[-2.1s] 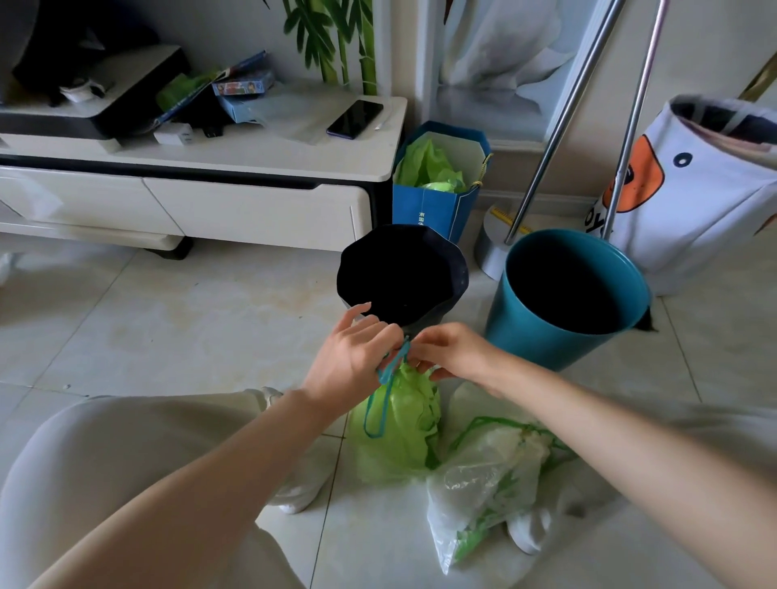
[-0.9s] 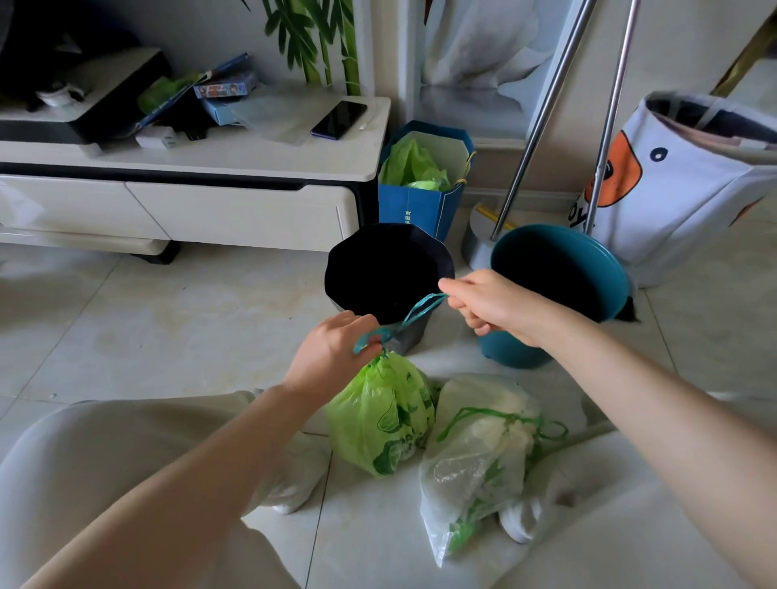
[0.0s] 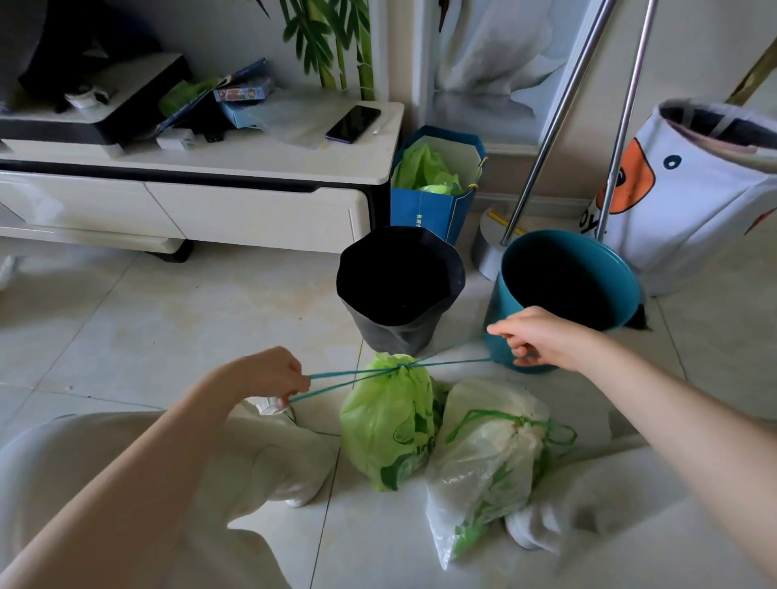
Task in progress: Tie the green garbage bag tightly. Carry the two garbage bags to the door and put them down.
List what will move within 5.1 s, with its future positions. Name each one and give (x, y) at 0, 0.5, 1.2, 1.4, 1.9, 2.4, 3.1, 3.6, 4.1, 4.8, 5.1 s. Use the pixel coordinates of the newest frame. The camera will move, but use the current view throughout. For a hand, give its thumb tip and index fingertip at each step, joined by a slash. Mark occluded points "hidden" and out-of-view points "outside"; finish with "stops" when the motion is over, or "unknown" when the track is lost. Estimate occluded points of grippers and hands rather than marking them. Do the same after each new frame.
green garbage bag with blue drawstring: (387, 420) (388, 412) (393, 385) (397, 383) (409, 395) (401, 393) (397, 393) (405, 400) (465, 416) outside outside
white garbage bag with green drawstring: (483, 464) (483, 464) (483, 464) (483, 464) (483, 464) (487, 461) (485, 463) (488, 466) (534, 489) outside outside
left hand: (300, 390)/(288, 400) (342, 274)/(342, 289) (405, 241)/(428, 241) (430, 254)/(444, 248) (456, 288)/(472, 275) (434, 306)/(447, 290) (439, 309)/(453, 307) (450, 330)/(455, 337) (597, 317)/(580, 326) outside outside
right hand: (489, 332)/(506, 334) (485, 263)/(489, 273) (436, 299)/(419, 306) (477, 313)/(466, 316) (569, 436)/(575, 440) (482, 372)/(474, 360) (497, 407)/(486, 398) (510, 402)/(539, 414) (658, 368)/(657, 382) outside outside

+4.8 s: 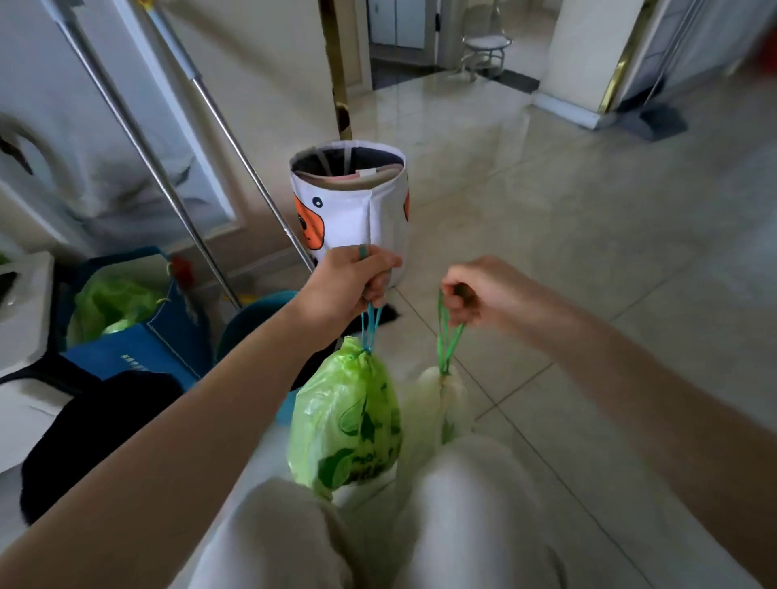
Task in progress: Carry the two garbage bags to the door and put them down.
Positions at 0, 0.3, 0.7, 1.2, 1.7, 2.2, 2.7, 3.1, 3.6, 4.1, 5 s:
green garbage bag with blue drawstring: (346, 419) (418, 297) (548, 54) outside hidden hidden hidden hidden hidden hidden hidden
white garbage bag with green drawstring: (435, 419) (477, 321) (588, 143) hidden hidden hidden hidden hidden hidden hidden hidden
left hand: (392, 258)/(399, 269) (467, 205)/(469, 211) (609, 19)/(618, 10) outside unknown
right hand: (441, 286)/(449, 293) (488, 227)/(499, 227) (667, 37)/(677, 53) unknown

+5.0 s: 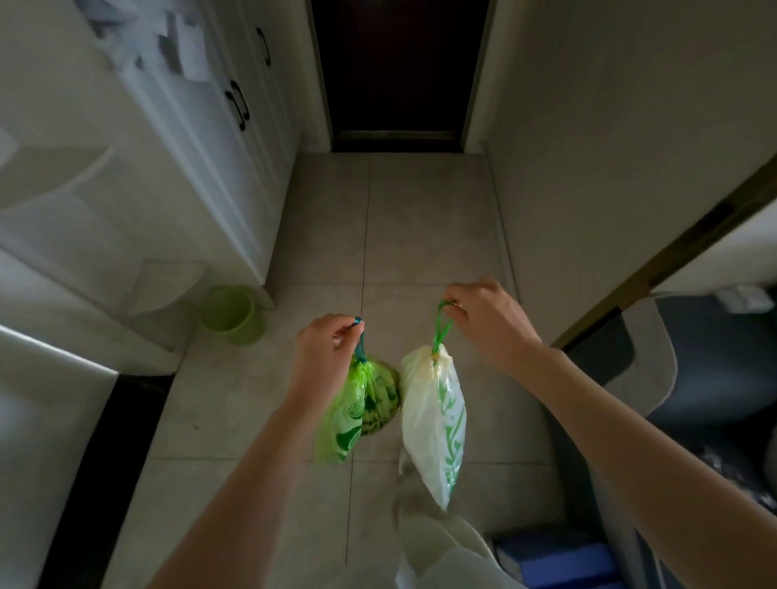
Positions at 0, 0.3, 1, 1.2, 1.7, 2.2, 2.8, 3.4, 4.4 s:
green garbage bag with blue drawstring: (358, 404) (365, 262) (356, 97) (354, 73) (347, 22) outside (335, 2) (331, 42) (322, 66)
white garbage bag with green drawstring: (433, 420) (425, 269) (396, 95) (391, 71) (378, 24) outside outside (347, 33) (344, 62)
left hand: (358, 325)/(358, 329) (362, 202)/(362, 207) (356, 56)/(357, 61) (352, 36)/(353, 40) outside outside outside (321, 40)/(321, 43) (308, 59)/(308, 63)
right hand: (450, 305)/(448, 310) (433, 181)/(433, 187) (407, 38)/(407, 44) (401, 21)/(401, 27) outside outside outside (345, 22)/(344, 27) (334, 45)/(334, 49)

